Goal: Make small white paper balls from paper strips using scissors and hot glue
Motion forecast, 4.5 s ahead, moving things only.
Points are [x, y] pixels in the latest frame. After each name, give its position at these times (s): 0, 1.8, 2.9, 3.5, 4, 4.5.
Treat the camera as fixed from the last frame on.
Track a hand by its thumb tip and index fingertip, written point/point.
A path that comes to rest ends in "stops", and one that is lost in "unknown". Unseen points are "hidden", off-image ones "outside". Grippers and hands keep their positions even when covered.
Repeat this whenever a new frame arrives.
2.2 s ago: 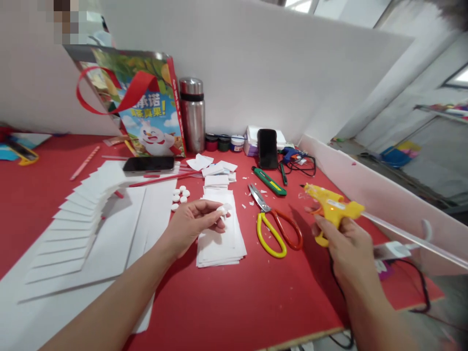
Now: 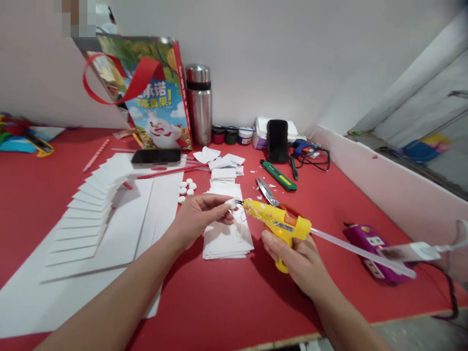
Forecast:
yellow hot glue gun: [282, 223] [329, 209] stops
small white paper ball: [231, 205] [230, 207] [220, 194] stops
left hand: [233, 205]/[235, 201] [232, 207]/[233, 204] [220, 195]/[222, 194] stops
right hand: [264, 232]/[266, 247] [328, 251]/[325, 238] [237, 203]/[227, 191] stops

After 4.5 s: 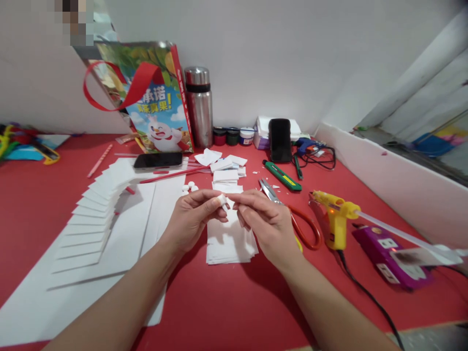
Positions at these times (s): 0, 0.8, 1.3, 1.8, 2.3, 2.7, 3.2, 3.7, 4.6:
left hand: [223, 199]/[224, 196] [223, 200]/[223, 196] [228, 204]/[229, 201] [229, 206]/[232, 204] [229, 206]/[231, 202] [226, 201]/[226, 197] stops
right hand: [242, 207]/[226, 197] [241, 213]/[223, 202] [243, 199]/[244, 197] [236, 202]/[241, 206] [234, 202]/[240, 208] [243, 201]/[235, 199] [239, 208]/[225, 199] stops

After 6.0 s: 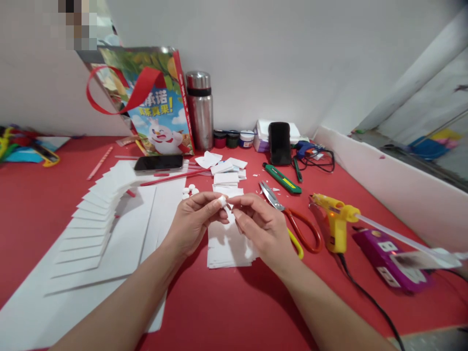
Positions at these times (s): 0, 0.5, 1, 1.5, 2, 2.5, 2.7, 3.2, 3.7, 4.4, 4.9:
small white paper ball: [222, 201] [222, 202] [222, 200] [220, 199] [221, 200] [221, 201] [221, 200] [221, 201] [221, 202] [229, 209] [234, 217]
left hand: [224, 201]/[225, 199] [224, 201]/[224, 199] [224, 202]/[223, 197] [223, 201]/[221, 195] [223, 202]/[221, 197] [224, 203]/[224, 197] [224, 202]/[223, 197] [224, 203]/[223, 198] [226, 204]/[223, 201] [229, 210]/[231, 208] [233, 218]/[236, 217]
right hand: [236, 211]/[229, 203] [237, 215]/[228, 204] [234, 215]/[230, 203] [231, 224]/[222, 204] [233, 224]/[227, 204] [234, 218]/[226, 201] [233, 218]/[224, 201] [233, 219]/[224, 201] [233, 221]/[221, 202] [243, 204]/[239, 194] [242, 210]/[239, 188]

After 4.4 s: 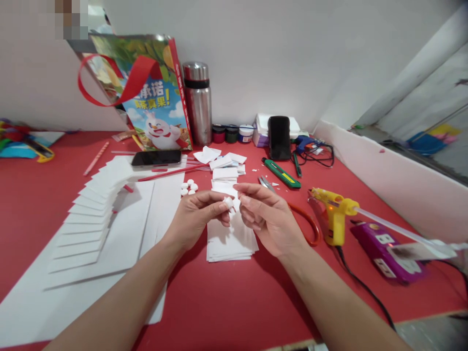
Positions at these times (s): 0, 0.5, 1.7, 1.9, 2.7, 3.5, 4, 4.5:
left hand: [228, 204]/[230, 202] [232, 211]/[235, 211] [230, 208]/[232, 201] [231, 206]/[231, 202] [230, 205]/[230, 201] [230, 205]/[233, 201] [229, 204]/[233, 192] [230, 204]/[233, 190]
right hand: [242, 197]/[238, 188] [241, 203]/[239, 181] [264, 179]/[270, 190] [275, 171]/[277, 199] [264, 179]/[266, 190] [266, 176]/[276, 198] [255, 188]/[250, 189] [240, 200]/[237, 199]

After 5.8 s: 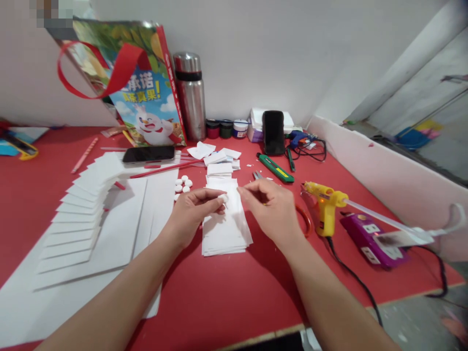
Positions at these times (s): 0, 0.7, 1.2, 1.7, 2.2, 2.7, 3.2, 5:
yellow hot glue gun: [326, 200] [326, 201] [302, 197] [256, 194] [253, 195] [254, 196] [256, 195] [323, 196]
small white paper ball: [223, 199] [221, 199] [215, 192] [208, 186] [209, 188] [210, 186] [209, 186] [216, 187]
left hand: [227, 198]/[226, 195] [224, 198]/[224, 192] [219, 192]/[214, 185] [211, 183]/[203, 181] [213, 186]/[205, 181] [214, 187]/[206, 181] [213, 186]/[205, 180] [214, 189]/[216, 179]
right hand: [243, 188]/[244, 197] [312, 209]/[322, 216] [284, 213]/[296, 240] [245, 206]/[242, 217] [241, 205]/[242, 218] [242, 205]/[246, 222] [244, 206]/[250, 224] [321, 234]/[318, 217]

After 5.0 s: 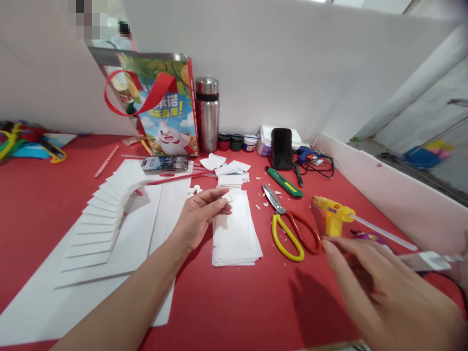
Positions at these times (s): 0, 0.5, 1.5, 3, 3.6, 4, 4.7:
left hand: [226, 200]/[228, 191] [224, 198]/[226, 192] [229, 202]/[230, 199] [229, 201]/[229, 197] [229, 202]/[230, 200] [233, 204]/[232, 201] [234, 208]/[230, 200]
right hand: [331, 250]/[327, 234] [239, 205]/[224, 194] [241, 204]/[228, 201] [239, 203]/[232, 203] [241, 205]/[231, 204] stops

